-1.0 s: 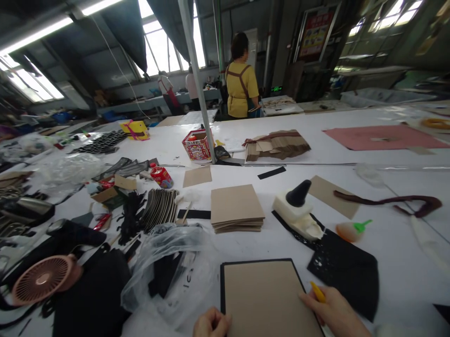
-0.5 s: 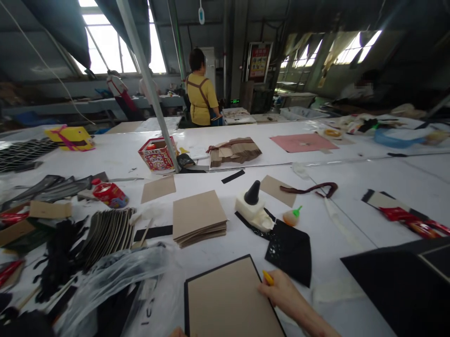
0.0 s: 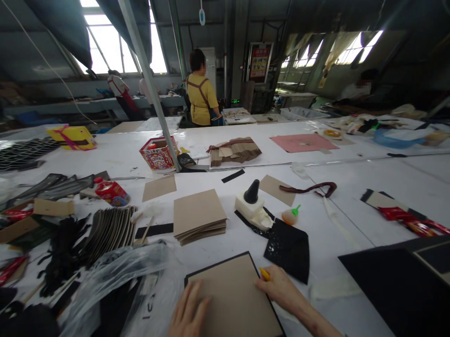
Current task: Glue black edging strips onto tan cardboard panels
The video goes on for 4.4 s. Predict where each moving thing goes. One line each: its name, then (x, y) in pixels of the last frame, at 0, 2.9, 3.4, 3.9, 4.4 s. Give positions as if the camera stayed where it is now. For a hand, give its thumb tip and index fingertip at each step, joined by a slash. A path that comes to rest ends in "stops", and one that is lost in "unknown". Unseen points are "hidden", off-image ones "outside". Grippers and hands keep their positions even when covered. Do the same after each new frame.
yellow-handled glue brush: (266, 275) hidden (244, 295) (265, 273) (257, 251)
black edging strip: hidden (121, 296) outside (224, 304) (221, 274)
left hand: (198, 319)/(212, 303) (112, 310)/(116, 305) outside unknown

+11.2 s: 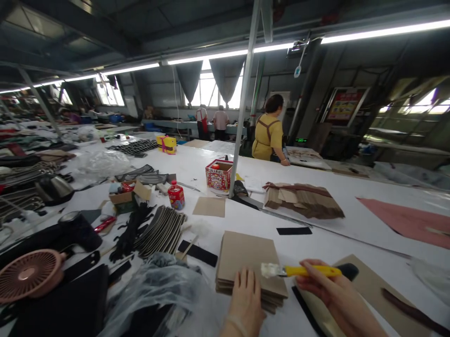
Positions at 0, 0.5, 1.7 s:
yellow-handled glue brush: (299, 271) (238, 248) (319, 287)
left hand: (273, 314)/(259, 274) (260, 294)/(259, 278) (251, 283)/(256, 282)
right hand: (305, 266)/(303, 265) (239, 237)/(241, 240) (326, 287)/(321, 291)

